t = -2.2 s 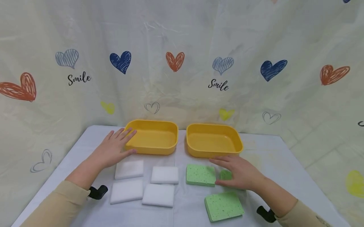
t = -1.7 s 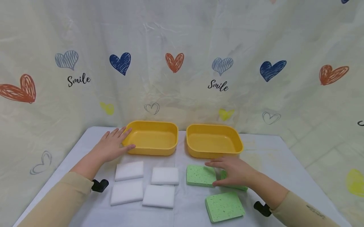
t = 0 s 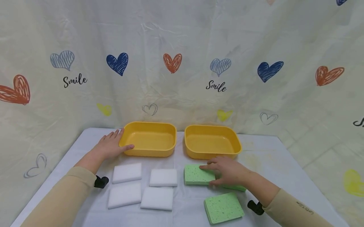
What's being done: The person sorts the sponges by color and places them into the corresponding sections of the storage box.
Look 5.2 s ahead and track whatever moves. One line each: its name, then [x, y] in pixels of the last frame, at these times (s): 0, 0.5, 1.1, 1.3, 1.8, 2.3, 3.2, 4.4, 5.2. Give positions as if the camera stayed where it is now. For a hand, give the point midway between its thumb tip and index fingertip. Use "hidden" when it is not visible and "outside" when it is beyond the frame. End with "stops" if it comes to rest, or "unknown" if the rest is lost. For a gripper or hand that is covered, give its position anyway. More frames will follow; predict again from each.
green sponge: [200, 175] [199, 168] [185, 151] [178, 146] [162, 137] [152, 140] [138, 140] stops
right hand: [209, 177] [209, 172] [197, 155] [189, 149] [171, 141] [160, 142] [147, 143] [157, 135] [192, 150]

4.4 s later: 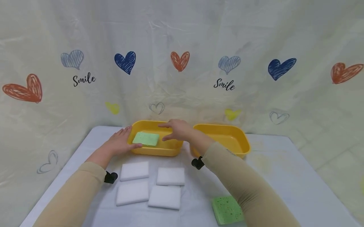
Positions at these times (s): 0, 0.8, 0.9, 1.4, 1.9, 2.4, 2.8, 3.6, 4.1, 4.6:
green sponge: [240, 183] [240, 183] [240, 183] [240, 183] [240, 183] [242, 182] [243, 181] [236, 165] [218, 153] [191, 141]
right hand: [164, 134] [200, 149] [206, 152] [234, 168] [249, 180] [249, 187] [249, 184] [245, 170] [226, 157] [200, 145]

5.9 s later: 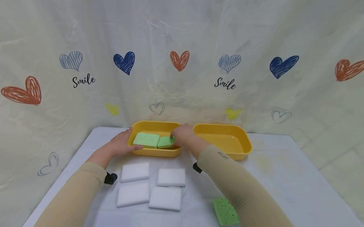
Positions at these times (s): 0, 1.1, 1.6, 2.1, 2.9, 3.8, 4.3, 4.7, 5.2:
green sponge: [227, 212] [227, 212] [227, 212] [227, 212] [237, 212] [234, 205] [229, 188] [217, 170] [199, 153]
right hand: [176, 143] [180, 140] [197, 149] [219, 170] [236, 208] [236, 207] [231, 190] [220, 174] [202, 154]

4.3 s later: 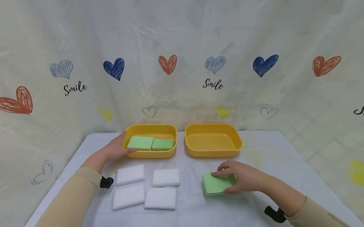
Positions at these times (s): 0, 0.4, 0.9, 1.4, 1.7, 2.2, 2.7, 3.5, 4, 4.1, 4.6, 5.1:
green sponge: [220, 183] [208, 166] [191, 152] [170, 134] [159, 137] [152, 140] stops
right hand: [222, 185] [211, 170] [193, 153] [172, 135] [161, 138] [154, 140] [156, 137] [175, 133] [202, 136] [210, 137] [237, 141] [239, 141]

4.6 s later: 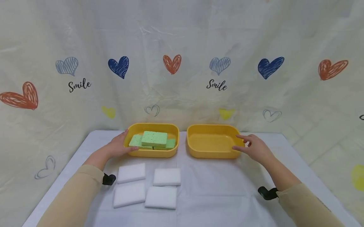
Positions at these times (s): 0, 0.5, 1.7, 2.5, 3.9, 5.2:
white sponge: [167, 177] [167, 177] [167, 177] [167, 177] [168, 167] [199, 137]
left hand: [138, 138] [137, 139] [136, 139] [160, 171] [167, 171] [198, 140]

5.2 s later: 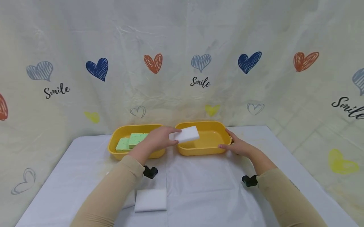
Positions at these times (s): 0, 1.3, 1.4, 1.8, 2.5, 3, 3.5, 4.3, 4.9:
left hand: [185, 138] [189, 138] [189, 136] [187, 135] [174, 143] [159, 159] [153, 182] [149, 204] [150, 199]

